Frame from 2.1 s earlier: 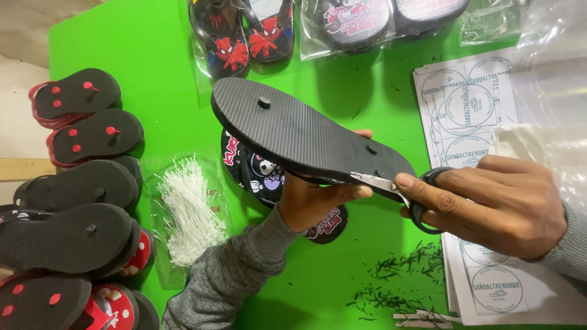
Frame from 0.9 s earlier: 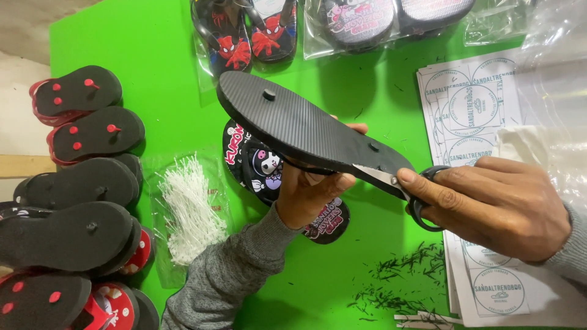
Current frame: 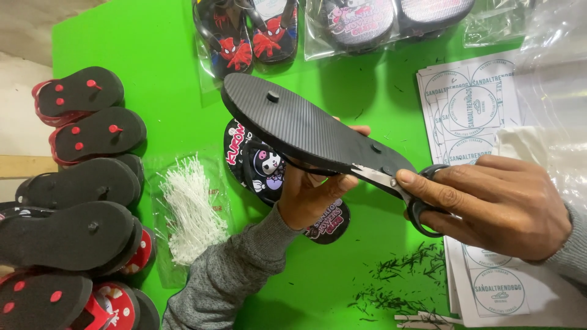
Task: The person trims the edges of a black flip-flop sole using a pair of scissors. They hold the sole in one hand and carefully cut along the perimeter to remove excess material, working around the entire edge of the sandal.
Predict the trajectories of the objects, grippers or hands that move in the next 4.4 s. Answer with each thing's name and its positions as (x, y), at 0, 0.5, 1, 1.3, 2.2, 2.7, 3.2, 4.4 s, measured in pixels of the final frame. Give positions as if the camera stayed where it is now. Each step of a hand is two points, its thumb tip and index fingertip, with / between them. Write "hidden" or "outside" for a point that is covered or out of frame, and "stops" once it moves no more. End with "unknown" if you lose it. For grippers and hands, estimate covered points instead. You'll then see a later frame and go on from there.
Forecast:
black flip-flop with ribbed sole: (316, 134) (318, 135) (320, 136) (319, 136) (321, 136) (324, 137) (329, 137) (326, 144)
left hand: (349, 178)/(338, 125) (354, 179)/(343, 128) (358, 183)/(346, 129) (358, 180)/(348, 128) (360, 182)/(352, 133) (364, 185)/(360, 137) (370, 186)/(373, 148) (342, 178)/(294, 98)

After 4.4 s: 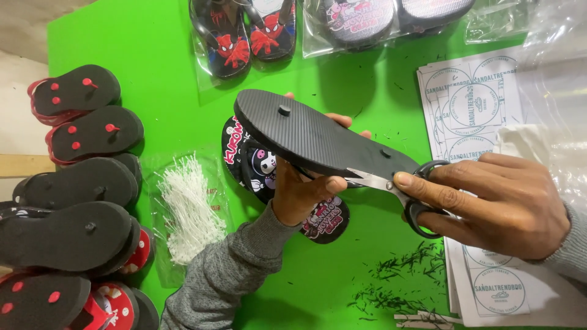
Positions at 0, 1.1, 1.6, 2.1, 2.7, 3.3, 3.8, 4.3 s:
black flip-flop with ribbed sole: (325, 143) (332, 148) (335, 149) (334, 150) (338, 151) stops
left hand: (341, 178)/(292, 96) (344, 186)/(306, 102) (347, 192)/(307, 104) (347, 189)/(308, 103) (354, 192)/(315, 106) (356, 194)/(318, 106) (353, 190)/(317, 104) (358, 192)/(320, 105)
right hand: (418, 209)/(407, 179) (417, 214)/(407, 183) (418, 216)/(402, 184) (422, 209)/(406, 182) (416, 218)/(402, 183) (414, 221)/(403, 184) (419, 212)/(404, 188) (415, 219)/(404, 187)

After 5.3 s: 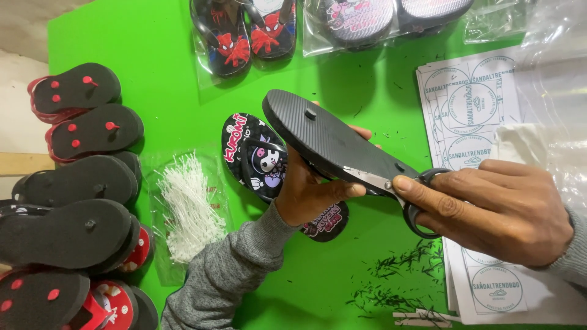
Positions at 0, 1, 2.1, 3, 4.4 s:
black flip-flop with ribbed sole: (341, 148) (345, 151) (345, 149) (339, 136) (344, 143)
black-handled scissors: (398, 190) (400, 192) (402, 189) (388, 179) (385, 187)
left hand: (359, 188)/(322, 107) (364, 193)/(327, 111) (366, 192)/(324, 107) (350, 181)/(288, 91) (354, 186)/(293, 93)
right hand: (420, 209)/(405, 183) (423, 216)/(406, 185) (422, 220)/(408, 179) (407, 198)/(390, 171) (409, 202)/(387, 180)

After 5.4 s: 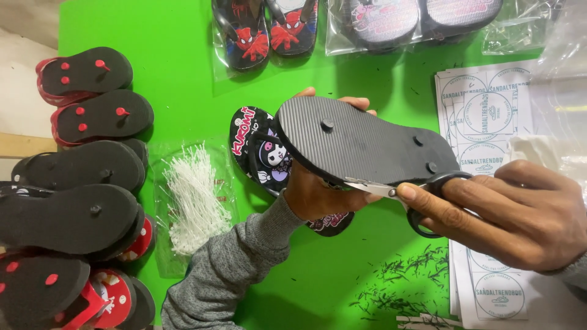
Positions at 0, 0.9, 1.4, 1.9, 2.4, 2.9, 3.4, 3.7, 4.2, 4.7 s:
black-handled scissors: (402, 194) (401, 195) (399, 198) (400, 196) (399, 200) (400, 199) (399, 203) stops
left hand: (373, 192)/(317, 94) (373, 199)/(307, 100) (371, 205)/(306, 101) (373, 201)/(307, 103) (374, 207)/(306, 108) (378, 202)/(304, 107) (378, 206)/(306, 114) (379, 204)/(304, 113) (389, 200)/(302, 120) (389, 198)/(300, 119)
right hand: (427, 212)/(406, 188) (426, 211)/(405, 185) (416, 214)/(401, 186) (421, 208)/(403, 188) (415, 217)/(402, 187) (417, 214)/(403, 189) (414, 216)/(399, 193) (418, 214)/(402, 190) (412, 219)/(399, 196) (416, 211)/(402, 198)

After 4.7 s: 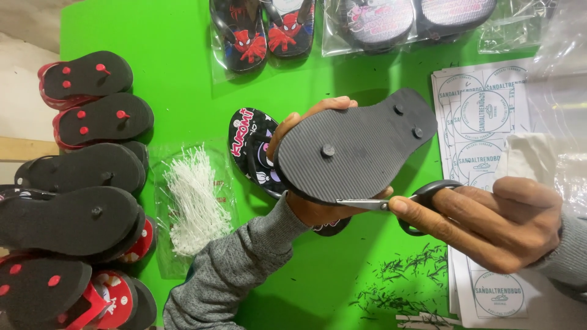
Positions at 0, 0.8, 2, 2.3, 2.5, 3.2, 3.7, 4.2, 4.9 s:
black-handled scissors: (395, 206) (394, 212) (394, 214) (392, 214) (394, 213) (393, 216) stops
left hand: (385, 198)/(294, 121) (389, 202)/(301, 130) (380, 193)/(300, 143) (387, 192)/(301, 143) (387, 190)/(300, 142) (390, 190)/(303, 148) (302, 142)/(335, 109) (389, 182)/(306, 155) (387, 181)/(307, 156)
right hand: (412, 211)/(397, 198) (410, 218)/(395, 205) (410, 234)/(393, 205) (409, 224)/(391, 207) (412, 219)/(394, 207) (411, 225)/(392, 209) (411, 238)/(395, 212) (417, 237)/(400, 208) (409, 227)/(398, 211)

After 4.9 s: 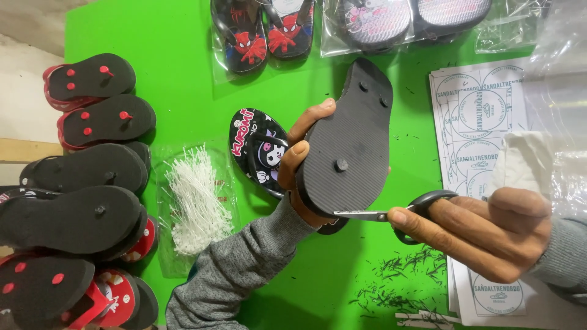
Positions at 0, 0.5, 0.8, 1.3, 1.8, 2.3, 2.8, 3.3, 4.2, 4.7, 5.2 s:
black flip-flop with ribbed sole: (349, 141) (350, 140) (349, 140) (348, 141) (347, 140) (343, 138) (329, 129) (325, 128) (319, 122) stops
black-handled scissors: (393, 216) (393, 217) (397, 216) (395, 219) (398, 217) (398, 219) (404, 204) (403, 201) (408, 183) stops
left hand: (385, 179)/(305, 153) (378, 171)/(312, 156) (333, 166)/(311, 155) (377, 164)/(309, 159) (347, 160)/(312, 157) (348, 155)/(312, 156) (334, 138)/(311, 144) (330, 134)/(314, 141) (345, 129)/(329, 121) stops
right hand: (407, 224)/(396, 208) (410, 231)/(396, 207) (415, 234)/(399, 206) (415, 226)/(396, 207) (414, 235)/(401, 207) (418, 236)/(399, 207) (419, 226)/(405, 191) (424, 215)/(408, 188) (415, 209)/(418, 171) (415, 209)/(417, 173) (422, 207)/(420, 174)

